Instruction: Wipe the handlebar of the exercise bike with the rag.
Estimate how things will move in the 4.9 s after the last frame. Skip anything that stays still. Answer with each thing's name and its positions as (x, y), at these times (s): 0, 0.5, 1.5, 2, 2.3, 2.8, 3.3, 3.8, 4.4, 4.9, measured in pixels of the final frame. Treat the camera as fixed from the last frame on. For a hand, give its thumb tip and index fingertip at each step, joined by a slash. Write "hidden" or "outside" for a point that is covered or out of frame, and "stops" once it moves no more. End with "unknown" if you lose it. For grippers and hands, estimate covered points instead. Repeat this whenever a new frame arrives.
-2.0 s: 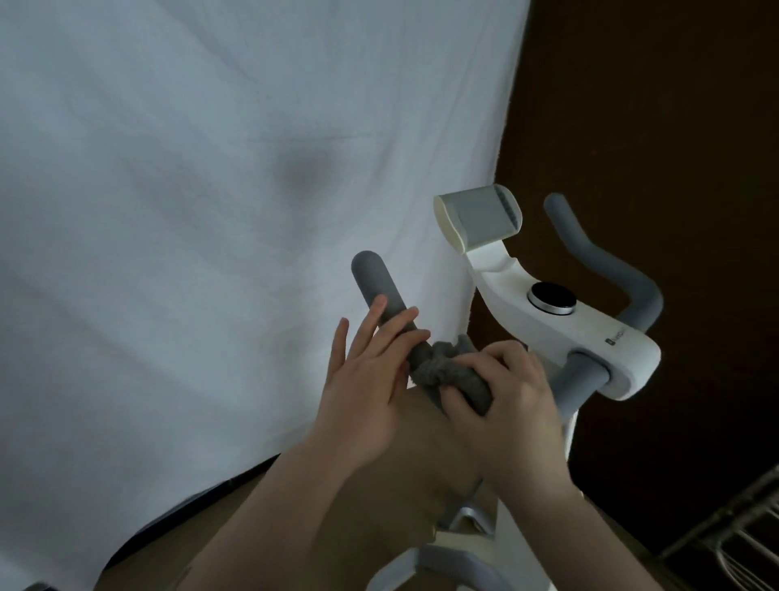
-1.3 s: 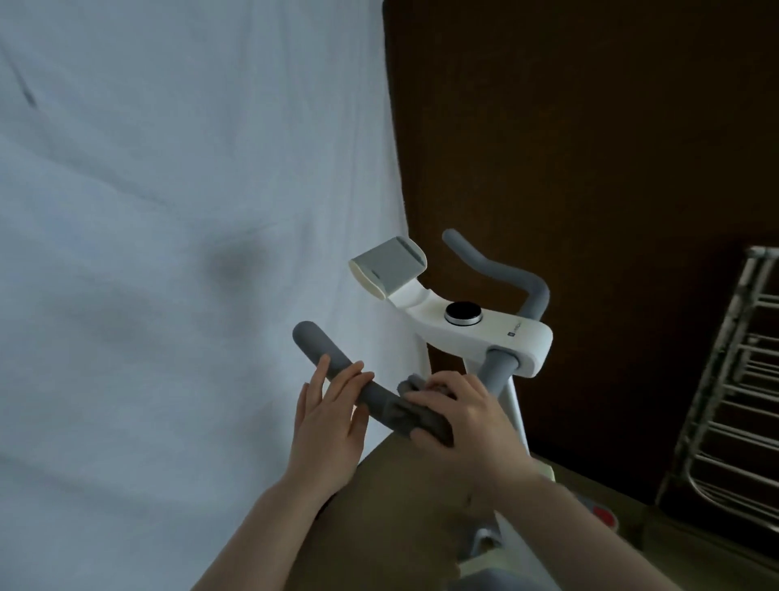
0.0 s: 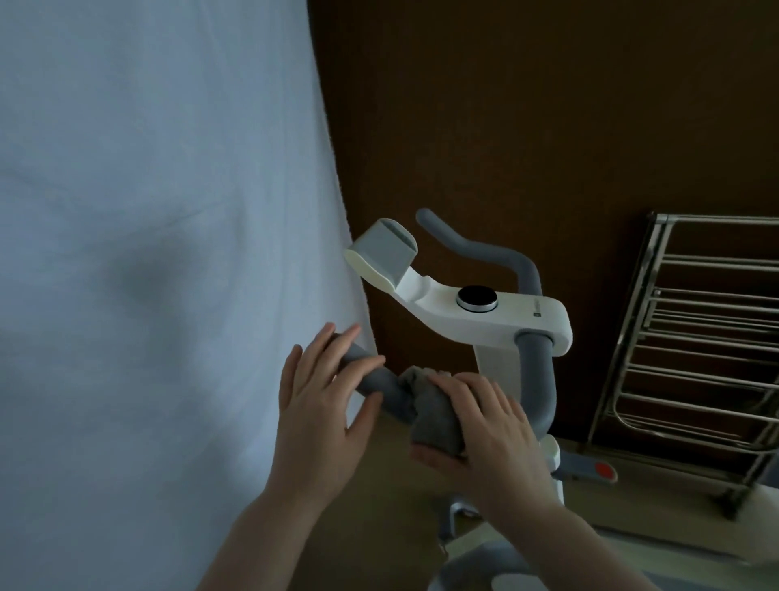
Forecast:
gray rag: (433, 411) (388, 380) (357, 360) (383, 381) (384, 388) (342, 353) (379, 380) (434, 418) (506, 433) (553, 417)
left hand: (383, 388)/(382, 354) (365, 378)/(369, 342) (341, 358)/(344, 331) (348, 375)/(351, 340) (351, 379)/(347, 338) (317, 365)/(323, 334) (347, 376)/(350, 349) (411, 399)/(421, 390) (479, 424)/(479, 411) (501, 421)/(512, 414)
right hand: (402, 444)/(427, 374) (360, 398)/(378, 346) (331, 388)/(352, 333) (352, 401)/(369, 337) (357, 409)/(389, 344) (319, 377)/(333, 316) (358, 400)/(368, 352) (416, 433)/(409, 388) (486, 457)/(480, 409) (541, 443)/(546, 394)

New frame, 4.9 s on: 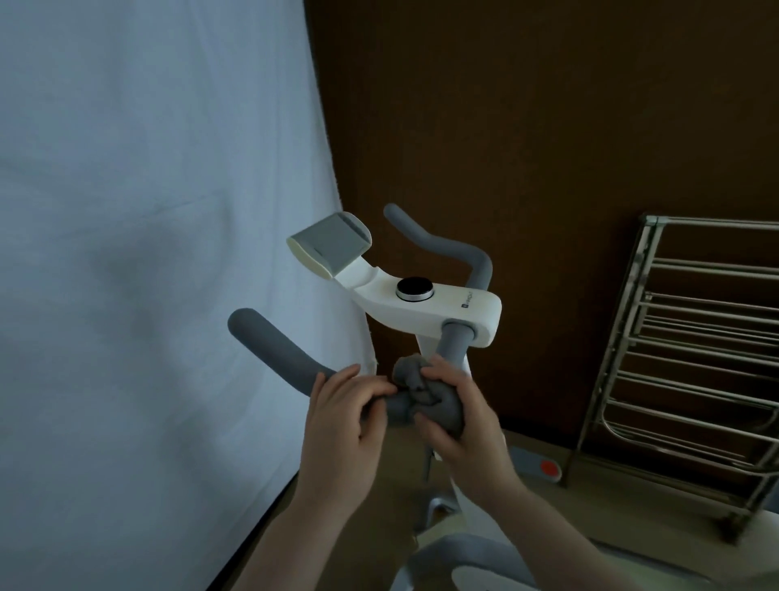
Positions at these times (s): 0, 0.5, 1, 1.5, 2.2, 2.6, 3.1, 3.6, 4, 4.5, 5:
gray rag: (428, 395) (445, 368) (446, 355) (459, 350) (468, 355) (470, 336) (445, 343) (447, 346) (456, 330) (446, 344) (443, 353)
left hand: (383, 397)/(396, 391) (403, 395)/(414, 393) (405, 396)/(416, 396) (433, 364)/(438, 365) (431, 374)/(431, 372) (424, 372)/(426, 377) (426, 366)/(430, 377) (433, 364)/(426, 379) stops
right hand: (418, 419)/(420, 372) (438, 390)/(440, 352) (438, 367)/(441, 336) (450, 354)/(469, 331) (461, 365)/(478, 345) (462, 349)/(483, 319) (440, 350)/(434, 327) (446, 359)/(437, 326) (454, 341)/(451, 307) (446, 359)/(440, 326) (440, 375)/(435, 345)

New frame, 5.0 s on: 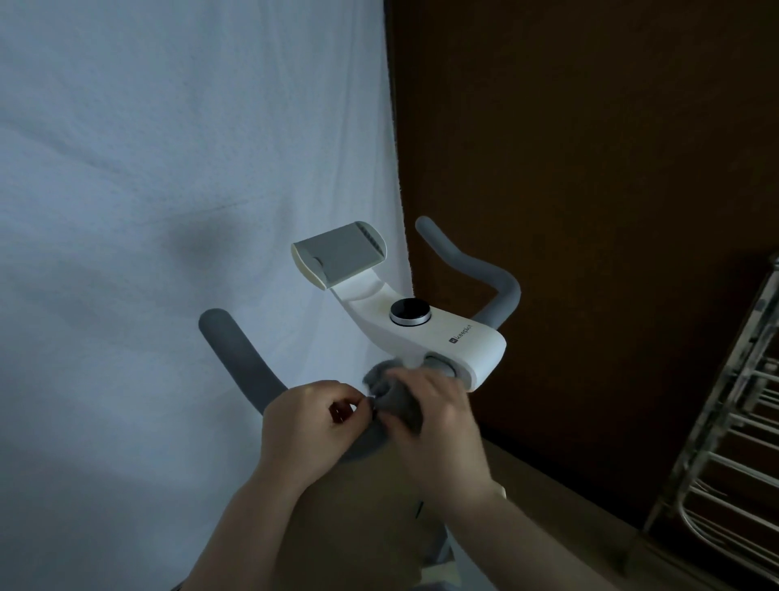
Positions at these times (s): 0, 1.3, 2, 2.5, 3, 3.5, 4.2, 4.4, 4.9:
gray rag: (393, 391) (432, 363) (425, 404) (442, 369) (404, 380) (364, 411) (396, 390) (390, 392) (362, 420)
left hand: (368, 402)/(365, 414) (368, 408)/(372, 419) (367, 408)/(369, 418) (367, 410)/(372, 419) (367, 416)/(374, 417) (356, 438)/(356, 431) (354, 440)/(360, 423) (354, 440)/(360, 422) (349, 441)/(353, 430)
right hand: (384, 414)/(386, 380) (429, 377)/(440, 340) (399, 422)/(432, 396) (431, 378)/(450, 346) (400, 390)/(402, 354) (359, 428)/(352, 392) (388, 401)/(399, 362) (381, 399)/(395, 368) (345, 434)/(361, 391)

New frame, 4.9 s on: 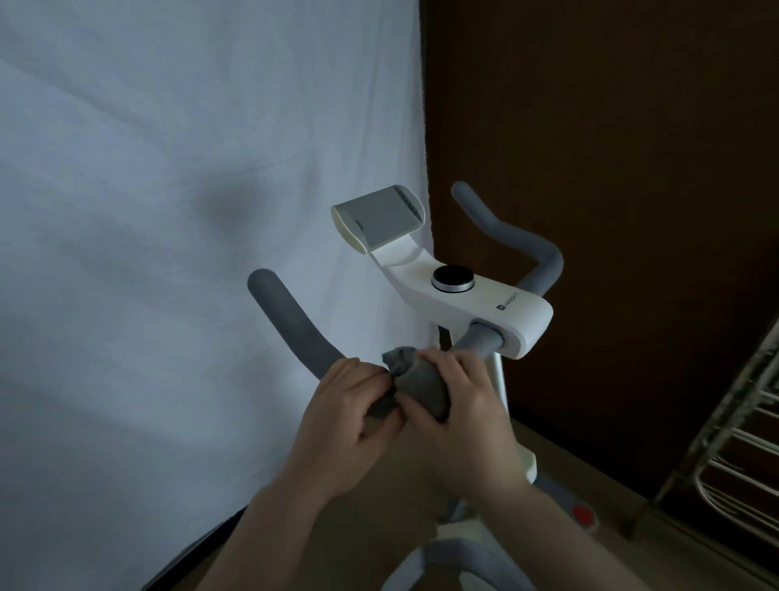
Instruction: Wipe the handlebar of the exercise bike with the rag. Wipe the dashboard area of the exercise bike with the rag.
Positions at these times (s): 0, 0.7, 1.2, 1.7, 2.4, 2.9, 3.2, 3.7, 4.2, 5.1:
gray rag: (417, 381) (371, 359) (388, 367) (365, 358) (319, 326) (302, 345) (369, 367) (446, 364) (479, 355) (508, 321)
left hand: (406, 401)/(406, 391) (319, 354)/(336, 347) (316, 354)/(335, 347) (319, 349)/(336, 350) (271, 340)/(296, 319) (271, 339)/(293, 315) (324, 365)/(348, 350) (402, 377)/(420, 382) (428, 369)/(439, 370) (491, 330)/(490, 324)
right hand: (402, 394)/(416, 354) (352, 354)/(372, 346) (368, 360)/(383, 345) (348, 359)/(360, 334) (294, 328)/(316, 302) (295, 371)/(294, 333) (360, 388)/(366, 351) (432, 374)/(451, 338) (455, 374)/(477, 345) (497, 329)/(509, 300)

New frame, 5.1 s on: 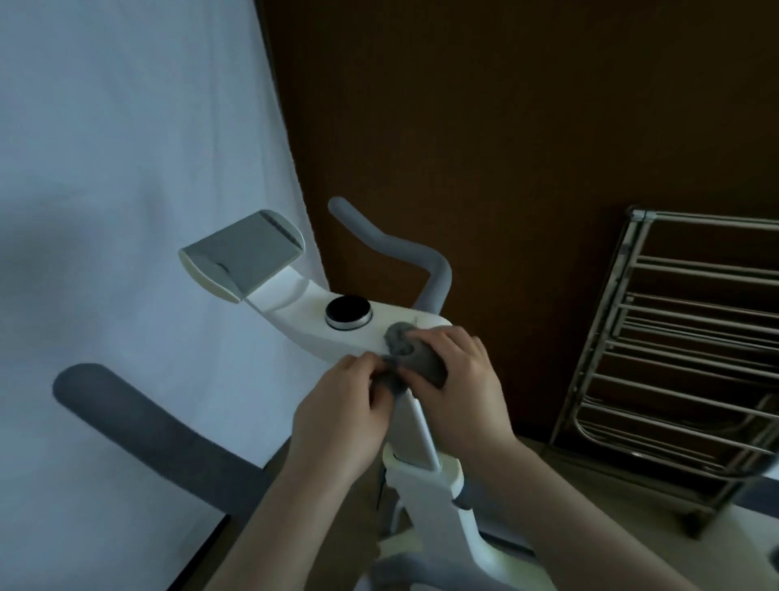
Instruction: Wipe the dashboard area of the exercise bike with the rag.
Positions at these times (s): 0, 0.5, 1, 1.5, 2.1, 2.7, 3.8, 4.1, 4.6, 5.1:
gray rag: (415, 355) (434, 327) (431, 332) (438, 332) (431, 342) (454, 335) (443, 322) (430, 322) (412, 327) (407, 316)
left hand: (401, 372)/(398, 363) (393, 364)/(392, 358) (405, 340)/(384, 327) (392, 339)/(378, 352) (389, 339)/(378, 355) (393, 338)/(383, 355) (405, 340)/(378, 341) (401, 346)/(374, 331) (404, 341)/(379, 333) (389, 354)/(377, 336)
right hand: (406, 366)/(412, 331) (422, 328)/(428, 304) (426, 343)/(420, 313) (430, 344)/(425, 313) (429, 355)/(415, 325) (435, 343)/(452, 315) (431, 333)/(431, 309) (421, 331)/(414, 314) (409, 332)/(399, 315) (402, 319)/(394, 310)

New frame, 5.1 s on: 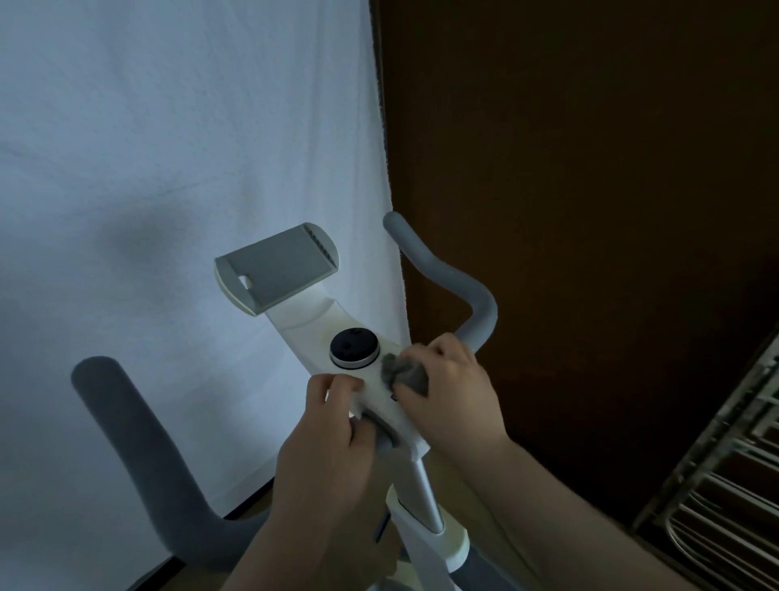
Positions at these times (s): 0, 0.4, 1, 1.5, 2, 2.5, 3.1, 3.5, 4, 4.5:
gray rag: (405, 374) (432, 394) (455, 416) (446, 446) (452, 413) (387, 397) (362, 343) (362, 327) (348, 321) (349, 356)
left hand: (373, 412)/(366, 389) (387, 410)/(369, 383) (398, 415)/(375, 385) (401, 419)/(375, 372) (403, 418)/(378, 370) (384, 413)/(366, 376) (348, 374)/(330, 345) (348, 373)/(331, 345) (343, 366)/(330, 341) (347, 376)/(325, 353)
right hand: (396, 377)/(395, 362) (421, 397)/(425, 372) (436, 427)/(447, 393) (446, 431)/(463, 426) (434, 408)/(461, 379) (379, 397)/(378, 373) (353, 349)/(352, 332) (351, 336)/(355, 322) (340, 333)/(339, 315) (341, 368)/(334, 346)

